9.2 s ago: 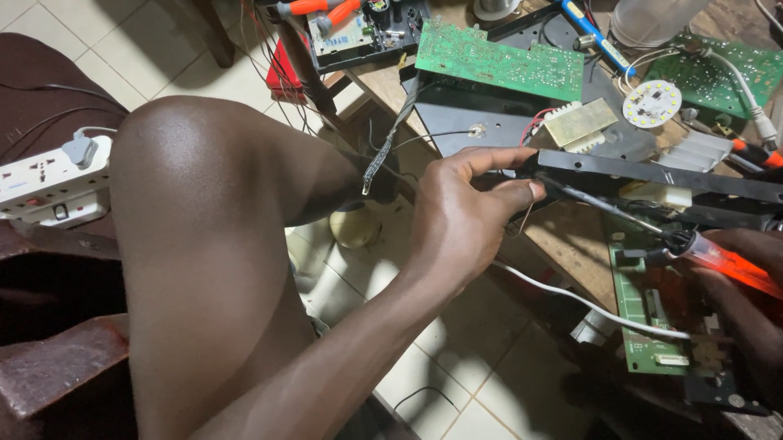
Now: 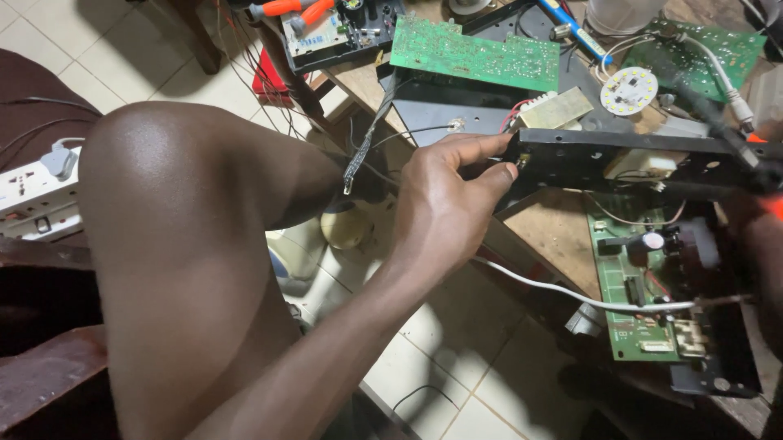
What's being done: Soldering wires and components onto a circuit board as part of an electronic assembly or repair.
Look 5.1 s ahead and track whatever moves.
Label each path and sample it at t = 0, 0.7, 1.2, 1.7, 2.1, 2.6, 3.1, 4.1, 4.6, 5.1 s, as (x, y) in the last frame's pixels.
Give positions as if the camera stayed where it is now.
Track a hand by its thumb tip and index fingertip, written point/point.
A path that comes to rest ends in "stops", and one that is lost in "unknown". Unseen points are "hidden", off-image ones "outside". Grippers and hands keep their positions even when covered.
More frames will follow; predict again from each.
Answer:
soldering iron with glowing red handle: hidden (742, 159) (731, 180) (738, 176) (655, 172) (602, 150) (607, 152) (616, 154) (768, 186) (716, 157)
long black metal panel with holes: (642, 159) (645, 170) (633, 182) (642, 181) (619, 179) (651, 182) (661, 187) (656, 177) (675, 169) (665, 170)
short thin wire: hidden hidden hidden hidden hidden (557, 205) (547, 172) (536, 177) stops
left hand: (505, 174)/(511, 146) (514, 182)/(522, 146) (509, 177)/(519, 133) (516, 181)/(526, 123) (524, 186)/(525, 134) (551, 221)/(537, 198) (534, 195)/(536, 179) (519, 199)/(537, 130) (527, 195)/(540, 126) (524, 198)/(538, 133)

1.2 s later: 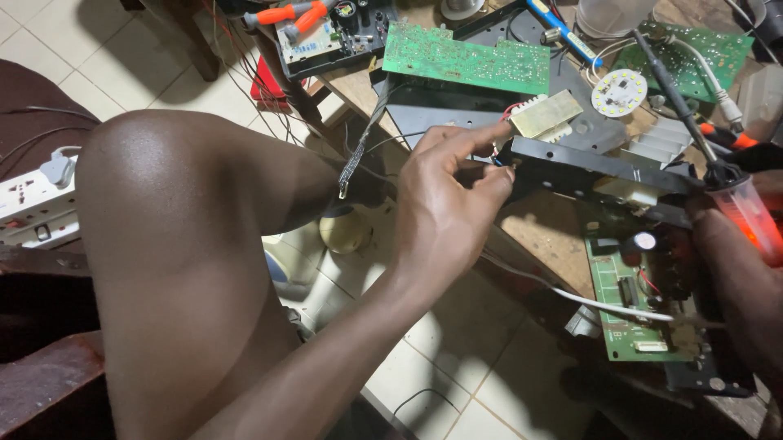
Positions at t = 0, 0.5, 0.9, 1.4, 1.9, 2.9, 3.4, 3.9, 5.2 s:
soldering iron with glowing red handle: (722, 177) (729, 174) (644, 171) (591, 149) (596, 152) (605, 153) (756, 183) (705, 154) (766, 156)
long black metal panel with holes: (624, 181) (633, 180) (609, 178) (639, 181) (650, 185) (644, 176) (663, 168) (654, 168) (647, 164)
short thin wire: hidden hidden hidden (548, 205) (537, 172) (527, 177) stops
left hand: (500, 178)/(510, 133) (507, 181)/(515, 124) (514, 187)/(514, 135) (542, 221)/(527, 198) (524, 195)/(526, 179) (510, 199)/(526, 130) (518, 196)/(529, 127) (515, 199)/(527, 134) (514, 199)/(528, 136)
right hand: (710, 218)/(699, 210) (710, 212)/(740, 186) (616, 206)/(685, 176) (564, 201)/(619, 172) (573, 201)/(624, 179) (581, 208)/(631, 184) (688, 214)/(754, 146) (669, 200)/(715, 166) (720, 190)/(700, 195)

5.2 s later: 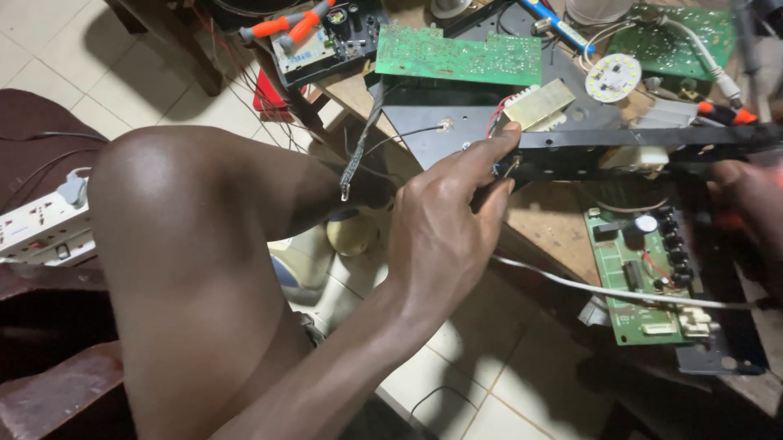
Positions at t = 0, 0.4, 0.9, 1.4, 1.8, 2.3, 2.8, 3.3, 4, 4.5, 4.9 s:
soldering iron with glowing red handle: (765, 137) (750, 142) (748, 241) (710, 249) (695, 252) (644, 225) (647, 221) (650, 218) (653, 212) stops
long black metal panel with holes: (639, 153) (637, 156) (638, 154) (631, 155) (628, 156) stops
left hand: (502, 195)/(509, 134) (501, 195)/(505, 134) (497, 197)/(501, 132) (495, 195)/(496, 136) stops
right hand: (720, 174)/(701, 180) (714, 162)/(676, 169) (738, 190)/(723, 164) unknown

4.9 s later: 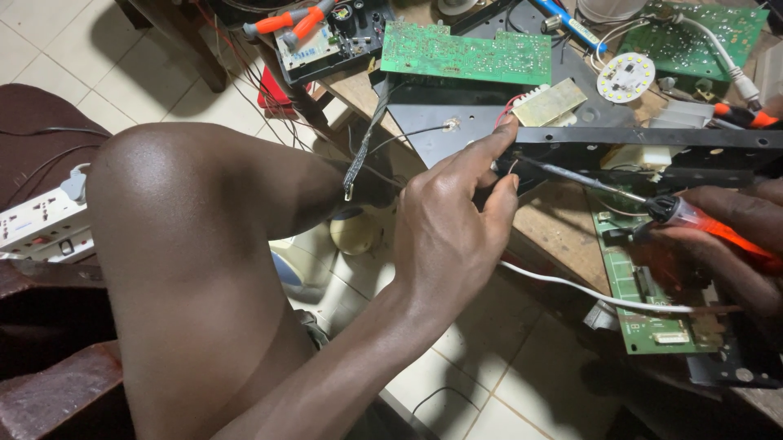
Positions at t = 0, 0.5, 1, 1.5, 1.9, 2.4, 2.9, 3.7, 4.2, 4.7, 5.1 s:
right hand: (676, 236)/(669, 210) (672, 255)/(657, 229) (672, 247)/(657, 230) (673, 244)/(674, 212) (673, 250)/(669, 224) (678, 268)/(663, 231) (677, 250)/(664, 223) (671, 241)/(664, 220) (673, 253)/(683, 209) (664, 246)/(651, 234) (673, 254)/(681, 209)

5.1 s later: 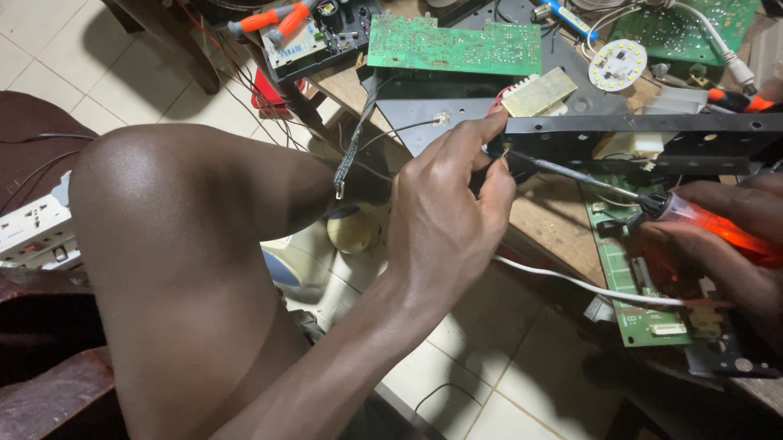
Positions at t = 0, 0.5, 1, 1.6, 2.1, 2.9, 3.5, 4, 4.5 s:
soldering iron with glowing red handle: (655, 204) (656, 203) (652, 202) (651, 203) (654, 202) (668, 206) (704, 208) (707, 206) (698, 207)
right hand: (670, 245)/(679, 199) (666, 242)/(673, 202) (665, 242)/(663, 215) (666, 251)/(675, 204) (666, 245)/(654, 229) (664, 226)/(647, 262) (680, 239)/(690, 261) (686, 231)/(690, 246) (673, 229)/(674, 255)

